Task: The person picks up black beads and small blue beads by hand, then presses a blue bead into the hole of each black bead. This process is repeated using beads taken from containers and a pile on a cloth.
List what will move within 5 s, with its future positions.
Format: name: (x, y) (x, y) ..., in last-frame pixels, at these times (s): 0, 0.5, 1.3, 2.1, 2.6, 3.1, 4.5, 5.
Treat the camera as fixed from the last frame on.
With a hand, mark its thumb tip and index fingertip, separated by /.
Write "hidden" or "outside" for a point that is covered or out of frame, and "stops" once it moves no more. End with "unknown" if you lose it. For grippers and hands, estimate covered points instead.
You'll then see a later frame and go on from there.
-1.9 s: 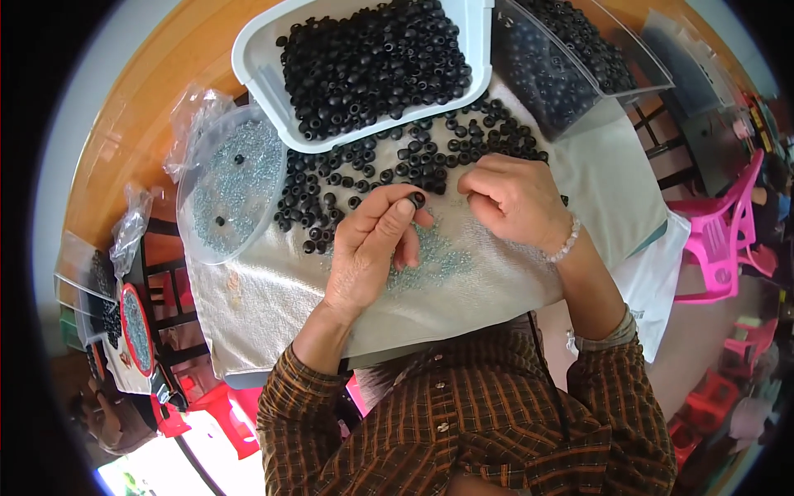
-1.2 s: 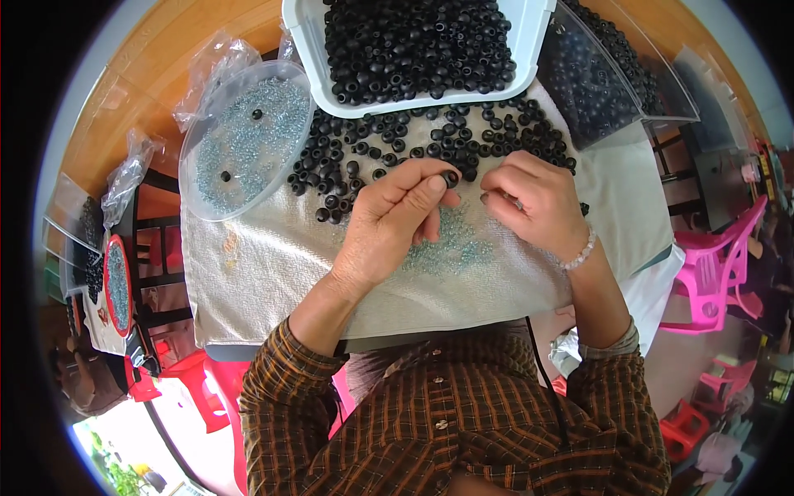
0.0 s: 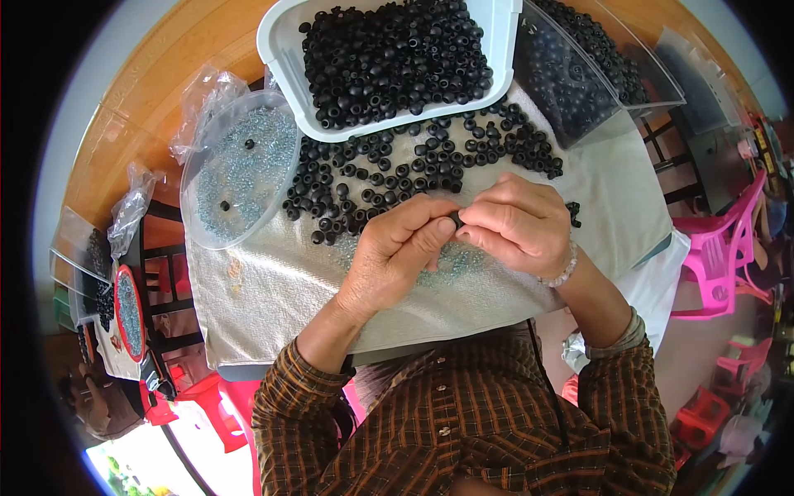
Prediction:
round black bead: (455, 219) (432, 193) (442, 202) (446, 202) (452, 202) (452, 206) (455, 211) (456, 214)
small black plug: hidden hidden hidden (521, 190) (466, 194) (461, 203) (468, 207) (468, 210)
left hand: (446, 222)/(459, 213) (423, 195)/(437, 191) (436, 207)/(449, 200) (435, 205)/(453, 200) (442, 208)/(454, 197) (449, 216)/(455, 205) (444, 216)/(458, 201) (450, 221)/(463, 208)
right hand: (462, 229)/(471, 214) (532, 158)/(532, 149) (559, 198)/(556, 184) (531, 192)/(522, 181) (474, 203)/(468, 172) (462, 216)/(464, 190) (464, 226)/(462, 192) (463, 227)/(459, 179)

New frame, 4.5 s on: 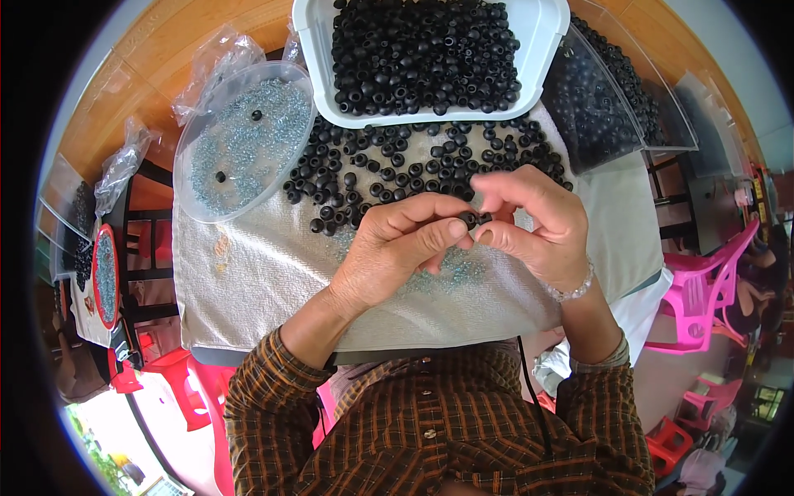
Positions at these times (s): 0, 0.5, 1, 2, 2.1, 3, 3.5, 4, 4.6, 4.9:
right hand: (476, 238)/(481, 203) (475, 238)/(481, 190) (476, 236)/(482, 204) (485, 216)/(492, 203) (484, 216)/(492, 204) (483, 226)/(493, 203) (482, 218)/(491, 199) (482, 220)/(489, 203) (470, 227)/(476, 212) (478, 219)/(481, 200)

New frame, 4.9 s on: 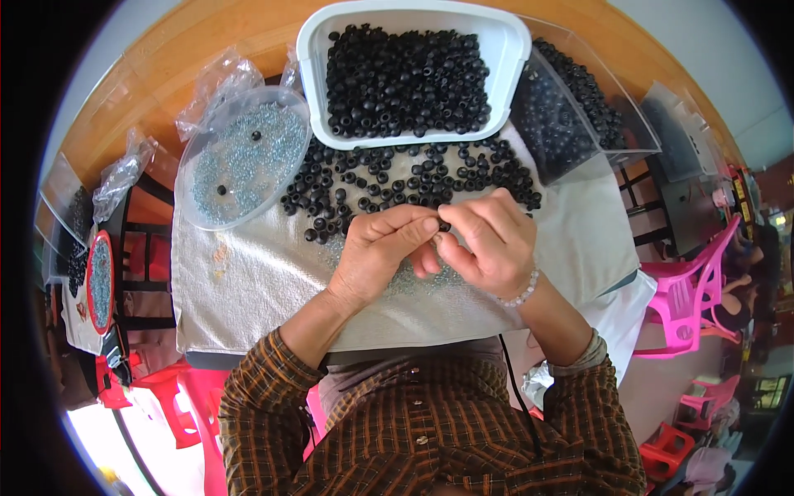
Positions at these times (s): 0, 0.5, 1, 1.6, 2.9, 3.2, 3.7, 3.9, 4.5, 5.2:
round black bead: (444, 224) (622, 157) hidden hidden hidden hidden hidden hidden hidden hidden
round black bead: hidden hidden hidden (435, 206) (416, 203) (420, 200) stops
left hand: (429, 220)/(445, 221) (430, 221)/(438, 217) (424, 212)/(432, 211) (420, 212)/(432, 205) (408, 200)/(422, 203) (412, 199)/(424, 199) (417, 202)/(432, 200) unknown
right hand: (451, 224)/(452, 205) (610, 130)/(613, 106) (512, 189)/(512, 182) (444, 216)/(437, 200) (495, 220)/(498, 214) (474, 240)/(473, 238) (449, 248)/(452, 246) (445, 254)/(448, 250) (443, 232)/(451, 223) (435, 231)/(441, 222)

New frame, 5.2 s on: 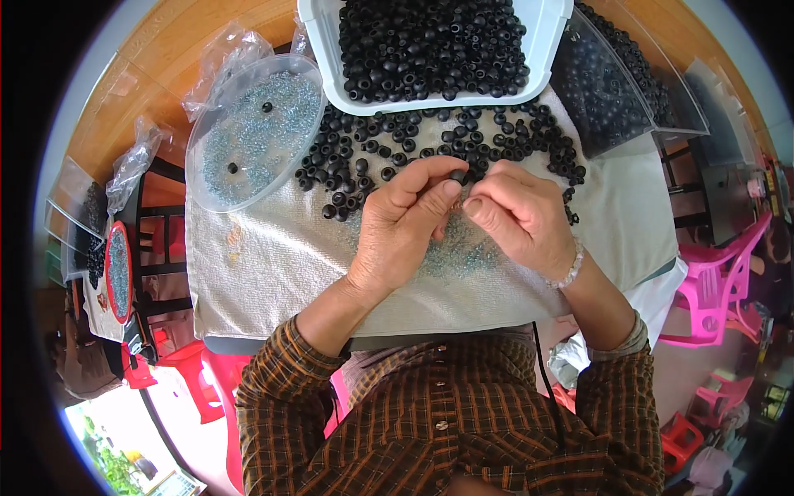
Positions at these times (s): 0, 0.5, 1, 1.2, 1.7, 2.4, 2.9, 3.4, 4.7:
round black bead: (458, 177) (457, 175) (461, 179) (468, 184) (473, 207) (478, 199) (478, 200) (482, 202) (484, 207)
small translucent blue bead: hidden hidden (463, 206) (490, 194) hidden hidden hidden hidden hidden
small black plug: hidden hidden hidden hidden hidden (533, 200) (519, 202) (493, 199) hidden
left hand: (455, 189)/(465, 169) (453, 186)/(461, 167) (452, 182)/(466, 171) (457, 185)/(475, 176) (466, 204)/(481, 197) stops
right hand: (470, 208)/(478, 198) (465, 209)/(473, 205) (476, 207)/(483, 198) (498, 198)/(503, 189) (486, 213)/(497, 200) (554, 199)/(550, 189) (531, 209)/(522, 196) (506, 203)/(495, 187) (482, 220)/(492, 193)

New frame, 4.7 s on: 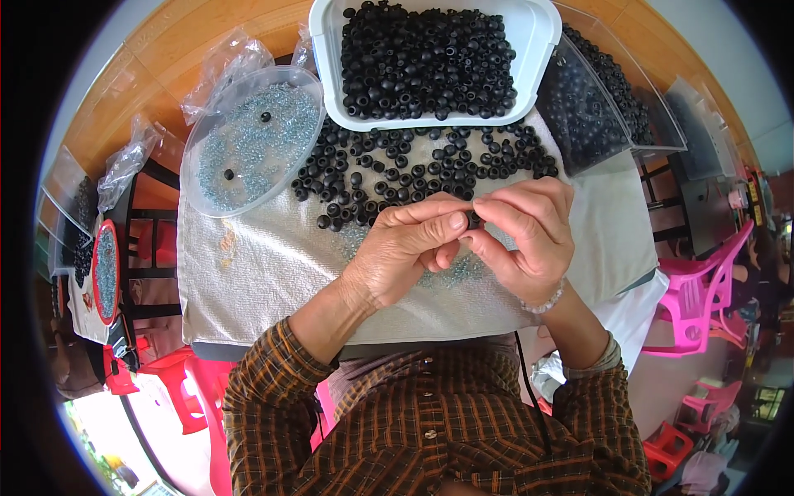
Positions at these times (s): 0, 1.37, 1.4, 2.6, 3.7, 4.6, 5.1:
left hand: (457, 212)/(474, 206) (453, 204)/(468, 202) (454, 206)/(468, 204) (452, 207)/(462, 200) (451, 203)/(460, 197) (464, 223)/(472, 215) (459, 218)/(470, 213)
right hand: (471, 232)/(481, 206) (591, 192)/(594, 183) (578, 209)/(581, 202) (481, 212)/(476, 192) (483, 252)/(480, 249) (489, 224)/(486, 214) (564, 203)/(565, 198)

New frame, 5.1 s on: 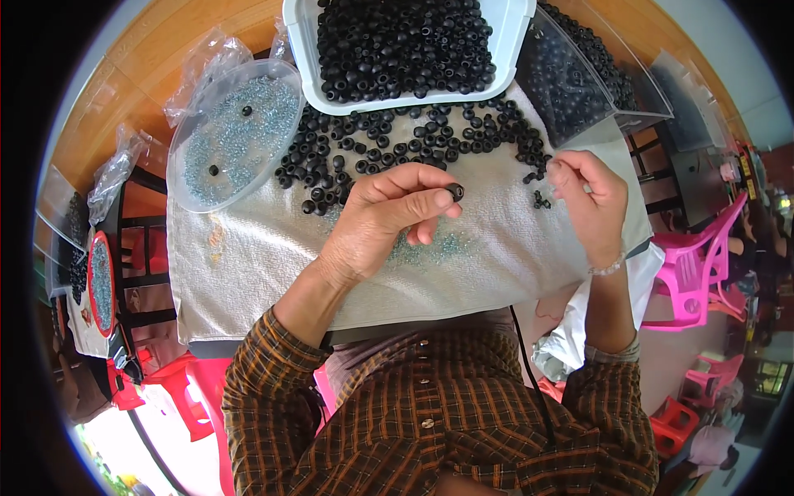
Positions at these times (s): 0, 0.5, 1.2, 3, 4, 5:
small black plug: hidden (522, 182) (465, 181) hidden hidden hidden
left hand: (442, 191)/(453, 187) (441, 192)/(454, 186) (439, 185)/(453, 178) (444, 195)/(455, 190) (446, 189)/(452, 189) (426, 176)/(437, 175)
right hand: (550, 173)/(550, 168) (535, 179)/(530, 172) (468, 192)/(462, 172) (462, 201)/(467, 174) (553, 165)/(549, 157) (461, 161)/(457, 148)

